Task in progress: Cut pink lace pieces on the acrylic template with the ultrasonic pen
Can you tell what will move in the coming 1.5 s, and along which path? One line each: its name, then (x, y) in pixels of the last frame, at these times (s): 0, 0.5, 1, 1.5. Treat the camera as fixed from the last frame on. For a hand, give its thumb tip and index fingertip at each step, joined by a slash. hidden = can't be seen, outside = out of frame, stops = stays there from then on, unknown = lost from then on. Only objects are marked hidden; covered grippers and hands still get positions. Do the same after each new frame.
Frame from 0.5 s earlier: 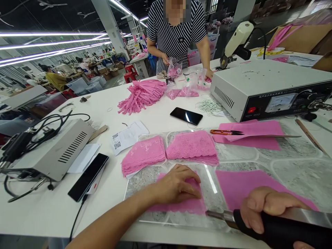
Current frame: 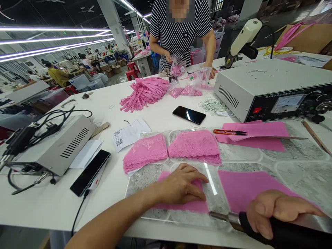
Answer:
left hand: (205, 200)/(203, 202) (199, 210)/(201, 210) (195, 207)/(197, 208) (194, 207)/(196, 207)
right hand: outside/(286, 226) (315, 246)/(288, 232) (290, 229)/(278, 222) (298, 221)/(283, 221)

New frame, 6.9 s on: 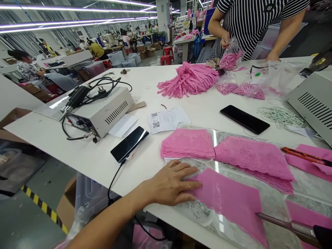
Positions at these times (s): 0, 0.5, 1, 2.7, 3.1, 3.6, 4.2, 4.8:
black ultrasonic cutting pen: hidden hidden hidden hidden (241, 188) (298, 180) (290, 176) (286, 176)
pink lace piece: (231, 201) (227, 200) (220, 199) (217, 195) (216, 195) (229, 195) stops
left hand: (197, 202)/(200, 186) (181, 194)/(188, 185) (175, 188)/(186, 186) (171, 189)/(185, 188) (170, 188)/(185, 187) (203, 189)/(210, 183) (210, 188)/(214, 183) (206, 197)/(208, 191)

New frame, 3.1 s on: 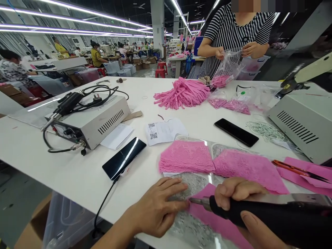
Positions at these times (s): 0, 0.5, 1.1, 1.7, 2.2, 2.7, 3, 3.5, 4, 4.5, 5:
black ultrasonic cutting pen: (257, 212) (308, 200) (299, 196) (297, 196) (286, 198) (276, 204) (276, 205) outside outside outside outside
pink lace piece: (222, 216) (237, 215) (238, 214) (237, 215) (230, 215) (226, 218) (226, 218) (229, 210) stops
left hand: (172, 209)/(189, 208) (210, 210)/(216, 203) (216, 208)/(219, 201) (213, 219)/(214, 212) (198, 228)/(199, 215) (200, 229)/(201, 217) (199, 229)/(201, 217) (209, 233)/(211, 220) outside/(242, 235) outside/(244, 237) outside/(244, 237)
right hand: (244, 204)/(244, 202) (287, 184)/(287, 182) (274, 180)/(273, 178) (274, 182)/(277, 180) (265, 184)/(266, 186) (259, 191)/(263, 190) (257, 190)/(260, 192) outside outside (324, 197)/(319, 193) (323, 196)/(318, 197)

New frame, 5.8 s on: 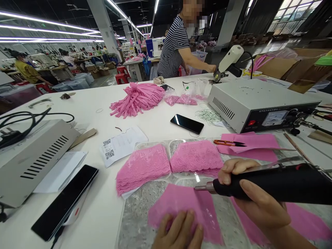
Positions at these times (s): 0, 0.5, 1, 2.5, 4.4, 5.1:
black ultrasonic cutting pen: (258, 186) (281, 187) (294, 196) (297, 188) (304, 205) (304, 222)
left hand: (200, 240)/(198, 228) (197, 236)/(198, 227) (209, 213)/(209, 199) (214, 208)/(214, 195) (219, 229)/(221, 222) (223, 241)/(226, 234)
right hand: (239, 177)/(238, 175) (268, 179)/(263, 175) (285, 183)/(279, 179) (279, 177)/(273, 173) (295, 197)/(288, 197) (311, 218)/(295, 214)

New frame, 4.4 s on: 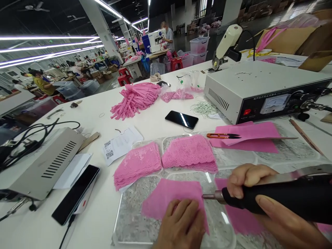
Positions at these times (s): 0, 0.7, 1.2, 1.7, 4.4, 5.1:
black ultrasonic cutting pen: (266, 198) (265, 214) (291, 197) (316, 182) (305, 182) (289, 178)
left hand: (200, 219)/(205, 213) (205, 230)/(209, 224) (211, 228)/(215, 223) (238, 214)/(233, 200) (258, 217)/(251, 201) (257, 213)/(253, 201)
right hand: (256, 190)/(255, 190) (270, 210)/(259, 206) unknown

